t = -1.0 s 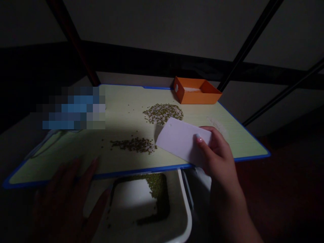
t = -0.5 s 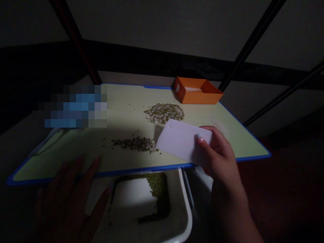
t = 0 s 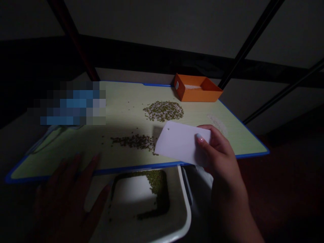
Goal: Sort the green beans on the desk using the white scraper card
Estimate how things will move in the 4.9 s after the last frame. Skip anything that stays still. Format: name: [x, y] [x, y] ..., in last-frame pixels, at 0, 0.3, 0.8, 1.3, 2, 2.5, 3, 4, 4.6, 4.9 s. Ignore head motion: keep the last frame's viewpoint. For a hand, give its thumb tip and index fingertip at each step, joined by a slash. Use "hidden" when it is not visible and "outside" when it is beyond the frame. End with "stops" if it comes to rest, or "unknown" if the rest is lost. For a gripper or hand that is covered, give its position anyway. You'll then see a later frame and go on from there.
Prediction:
white scraper card: [183, 143] [179, 147] [185, 144] [181, 146] [185, 144] [199, 139] [194, 139] [188, 142] stops
left hand: [102, 185]/[94, 158] [101, 184]/[95, 157] [102, 184]/[94, 157] [102, 184]/[95, 157] [108, 182]/[98, 156] [105, 182]/[96, 156] stops
right hand: [195, 135]/[196, 134] [191, 139]/[192, 138] [199, 137]/[201, 135] [193, 139]/[194, 138] [196, 140]/[198, 135] [211, 135]/[213, 131] [207, 135]/[207, 131] [202, 136]/[203, 133] [200, 134]/[201, 132] [199, 135]/[199, 133]

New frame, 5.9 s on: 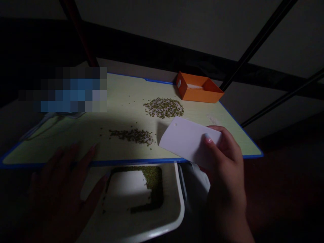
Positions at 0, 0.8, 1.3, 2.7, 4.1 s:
white scraper card: [190, 142] [182, 140] [185, 144] [181, 145] [192, 148]
left hand: [99, 174]/[92, 148] [100, 175]/[93, 148] [99, 175]/[93, 148] [101, 174]/[94, 147] [69, 177]/[87, 149]
right hand: [204, 136]/[205, 133] [196, 138]/[197, 134] [198, 138]/[199, 135] [194, 138]/[194, 136] [210, 150]/[204, 149]

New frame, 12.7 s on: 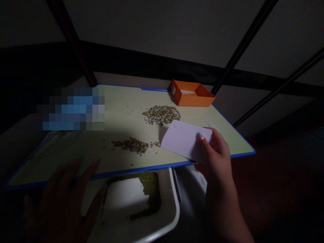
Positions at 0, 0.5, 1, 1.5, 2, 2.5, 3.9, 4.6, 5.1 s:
white scraper card: [186, 142] [183, 140] [180, 140] [178, 141] [184, 143] [181, 143] [181, 144] [169, 156] [177, 150]
left hand: [98, 189]/[92, 165] [98, 189]/[91, 164] [99, 189]/[92, 163] [99, 189]/[93, 164] [97, 189]/[92, 164] [97, 189]/[92, 164] [97, 189]/[93, 164] [89, 193]/[93, 165] [85, 194]/[92, 164]
right hand: [198, 135]/[198, 133] [195, 134]/[195, 133] [192, 134]/[192, 134] [190, 134]/[190, 134] [197, 137]/[197, 136] [193, 137]/[193, 138] [193, 138]/[194, 137] [182, 150]/[182, 150] [190, 145]/[189, 144]

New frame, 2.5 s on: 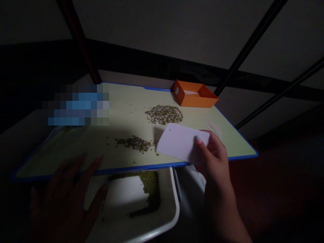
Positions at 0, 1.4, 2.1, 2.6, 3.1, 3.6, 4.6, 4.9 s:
white scraper card: [183, 143] [183, 144] [171, 155] [179, 150] [175, 148] [175, 149] [171, 149] [166, 149]
left hand: [100, 184]/[96, 159] [100, 184]/[96, 159] [92, 188]/[97, 160] [88, 189]/[95, 160] stops
right hand: [195, 138]/[195, 138] [196, 138]/[196, 137] [185, 149]/[184, 149] [193, 144]/[192, 144] [188, 143]/[187, 143] [188, 144]/[187, 144] [183, 143]/[182, 144] [180, 145]/[177, 145]

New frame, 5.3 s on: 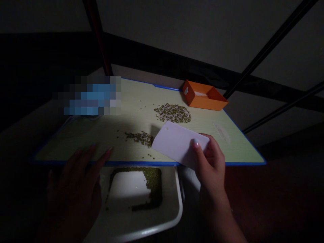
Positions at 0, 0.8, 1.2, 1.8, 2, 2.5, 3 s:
white scraper card: [180, 145] [181, 145] [178, 147] [170, 148] [169, 148] [168, 149] [178, 146]
right hand: [194, 142]/[192, 142] [194, 141]/[192, 141] [191, 142]/[191, 143] [182, 146]/[182, 145] [182, 146]/[181, 145] [181, 146]/[181, 145] [193, 143]/[193, 144]

